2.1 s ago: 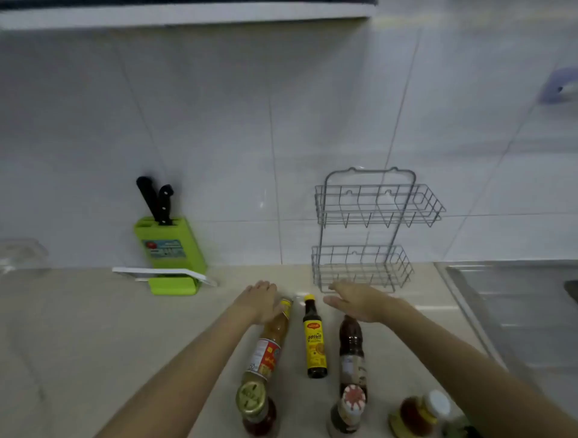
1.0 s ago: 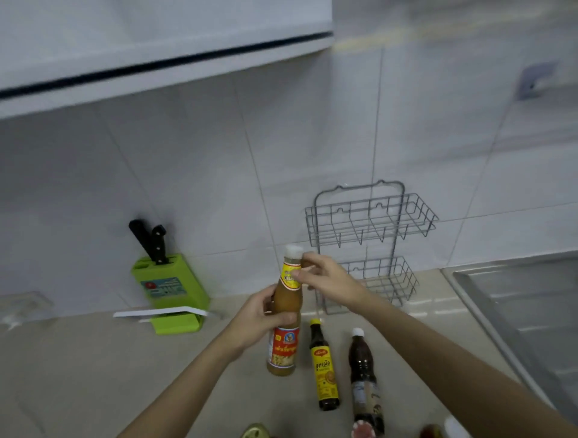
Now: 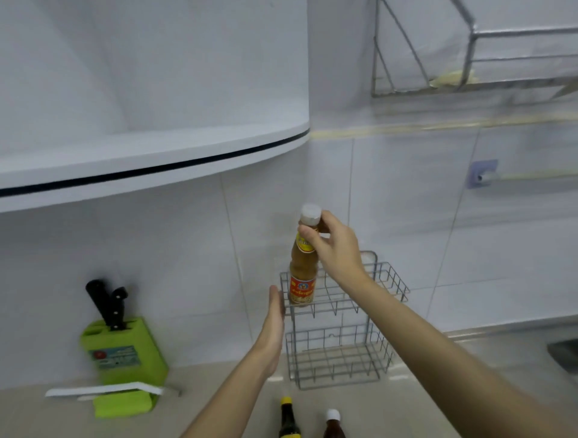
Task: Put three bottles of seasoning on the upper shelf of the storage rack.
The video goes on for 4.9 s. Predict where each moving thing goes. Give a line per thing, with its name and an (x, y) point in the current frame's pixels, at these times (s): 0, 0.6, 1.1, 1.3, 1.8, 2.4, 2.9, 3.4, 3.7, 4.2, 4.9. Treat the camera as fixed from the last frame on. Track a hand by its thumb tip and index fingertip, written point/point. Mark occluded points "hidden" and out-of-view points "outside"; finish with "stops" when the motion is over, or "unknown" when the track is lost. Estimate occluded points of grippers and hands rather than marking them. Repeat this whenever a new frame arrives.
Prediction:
tall tan sauce bottle with white cap: (305, 259) (296, 269) (293, 300) stops
Maggi sauce bottle with yellow cap: (288, 423) (288, 423) (288, 423) (288, 423) (288, 423) outside (299, 428) (331, 285) (334, 265) (324, 288) (324, 287)
dark brown fish sauce bottle with white cap: (333, 428) (333, 428) (333, 428) (333, 428) (333, 428) outside outside (396, 288) (380, 254) (354, 278) (349, 278)
left hand: (274, 286)/(283, 289) (276, 288)/(287, 287) (273, 300)/(275, 299) (281, 360)/(273, 362) (300, 416)/(282, 401) (301, 406)/(294, 392) (308, 382)/(301, 373) (337, 235)/(331, 226) (343, 231)/(337, 223) (332, 249)/(325, 248) (329, 241)/(328, 239)
right hand: (302, 226)/(305, 218) (289, 233)/(291, 225) (309, 231)/(316, 223) (338, 278)/(339, 287) (318, 418)/(334, 398) (319, 411)/(332, 402) (339, 386)/(353, 372) (387, 212)/(400, 209) (381, 208)/(389, 202) (348, 238)/(348, 228) (343, 239)/(346, 234)

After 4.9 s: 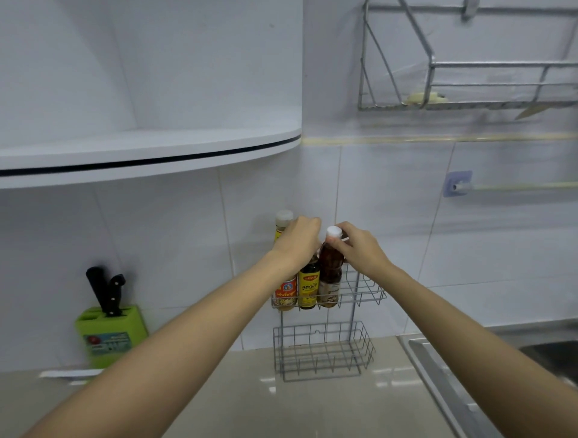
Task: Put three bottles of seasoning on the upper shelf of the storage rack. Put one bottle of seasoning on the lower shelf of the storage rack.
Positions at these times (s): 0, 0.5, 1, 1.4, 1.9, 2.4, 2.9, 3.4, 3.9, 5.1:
red sauce bottle with gold cap: outside outside outside outside outside outside (241, 432) (264, 383) (303, 375) (284, 339)
left hand: (314, 238)/(313, 236) (308, 260)/(303, 260) outside outside outside outside/(257, 427) (270, 422)/(263, 419) (287, 388)/(271, 386) (274, 382)/(281, 370) (268, 386)/(284, 351)
right hand: (328, 237)/(331, 234) (340, 241)/(347, 233) outside outside (197, 418)/(187, 400) (225, 367)/(256, 356) (257, 329)/(270, 335) (267, 323)/(288, 318) (299, 362)/(309, 347) (279, 332)/(288, 319)

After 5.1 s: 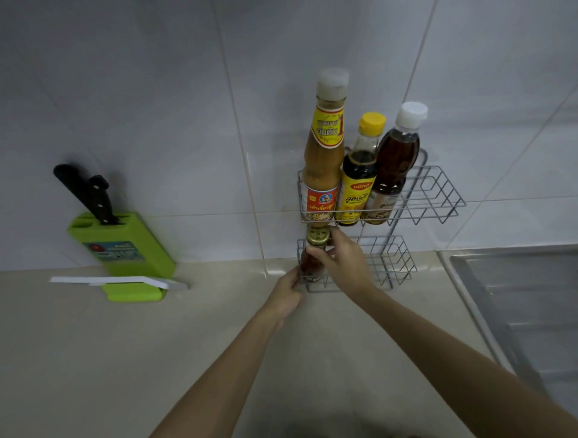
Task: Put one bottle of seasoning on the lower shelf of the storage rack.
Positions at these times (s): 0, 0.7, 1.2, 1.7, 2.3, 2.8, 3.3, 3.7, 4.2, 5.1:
left hand: (293, 300)/(311, 264) (297, 301)/(306, 264) (298, 300)/(309, 266) (300, 294)/(311, 265) (309, 289)/(313, 268) (298, 427)/(313, 385) outside outside outside outside/(360, 436)
right hand: (308, 247)/(318, 233) (310, 243)/(320, 232) (311, 243)/(324, 230) (313, 240)/(319, 226) (314, 254)/(329, 233) (346, 373)/(341, 360) outside outside outside/(309, 400) outside/(319, 403)

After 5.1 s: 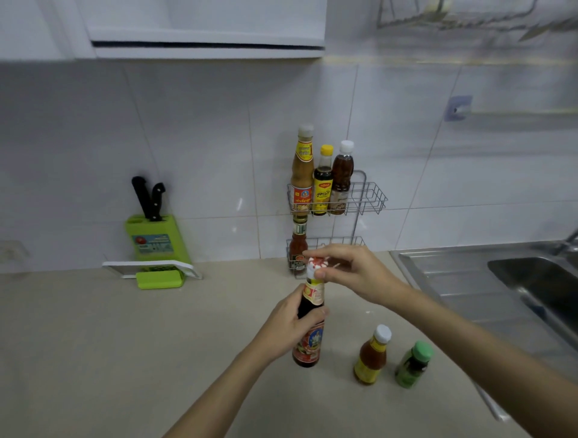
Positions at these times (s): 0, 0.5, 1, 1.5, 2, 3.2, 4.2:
dark oyster sauce bottle with red-and-white cap: (311, 318) (308, 321) (310, 315) (316, 320) (314, 317) (327, 250) (316, 235)
left hand: (327, 308)/(325, 290) (327, 310)/(325, 293) (330, 306)/(329, 287) (334, 306)/(328, 296) (329, 301)/(324, 297) (315, 260)/(318, 260) (292, 269)/(297, 254)
right hand: (316, 272)/(303, 252) (311, 270)/(302, 255) (321, 263)/(312, 254) (305, 263)/(325, 260) (304, 258)/(322, 262) (329, 238)/(342, 240) (312, 229)/(318, 226)

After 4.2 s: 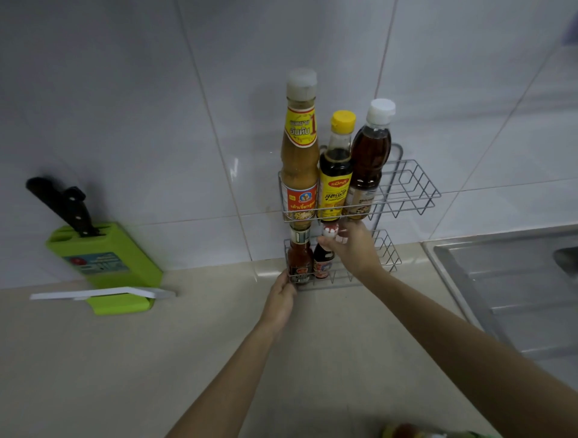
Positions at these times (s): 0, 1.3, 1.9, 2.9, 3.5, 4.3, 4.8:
orange chili sauce bottle with yellow label: (406, 433) (406, 433) outside outside (349, 410) (368, 295) (366, 250)
left hand: (292, 291)/(299, 266) (293, 295)/(296, 282) outside outside (349, 385)/(372, 376) (304, 302)/(318, 311) (290, 261)/(294, 259)
right hand: (318, 237)/(328, 231) (336, 254)/(345, 243) outside/(441, 429) (382, 364)/(398, 356) (349, 346)/(340, 337) (379, 278)/(385, 273) (373, 246)/(376, 233)

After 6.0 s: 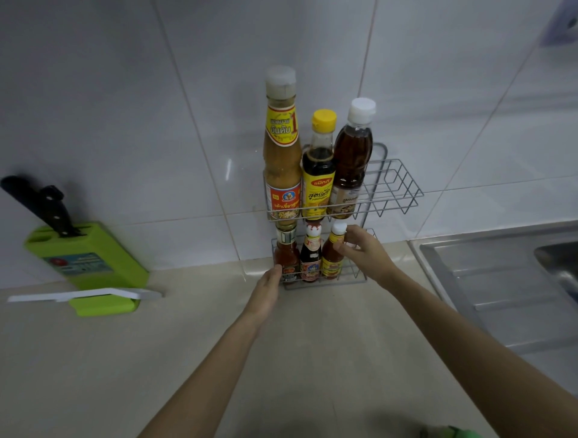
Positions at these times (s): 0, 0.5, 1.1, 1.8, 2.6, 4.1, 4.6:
small green bottle with green cap: (452, 433) (452, 433) (451, 437) (368, 423) (365, 433) (371, 301) (375, 242)
left hand: (280, 263)/(282, 264) (326, 351)/(317, 339) outside (380, 433)/(401, 425) outside (361, 359)/(353, 315) (266, 284)/(264, 276)
right hand: (337, 245)/(338, 231) (387, 289)/(386, 280) outside/(469, 434) (371, 409)/(396, 396) (383, 407)/outside (381, 284)/(392, 283) (379, 243)/(385, 234)

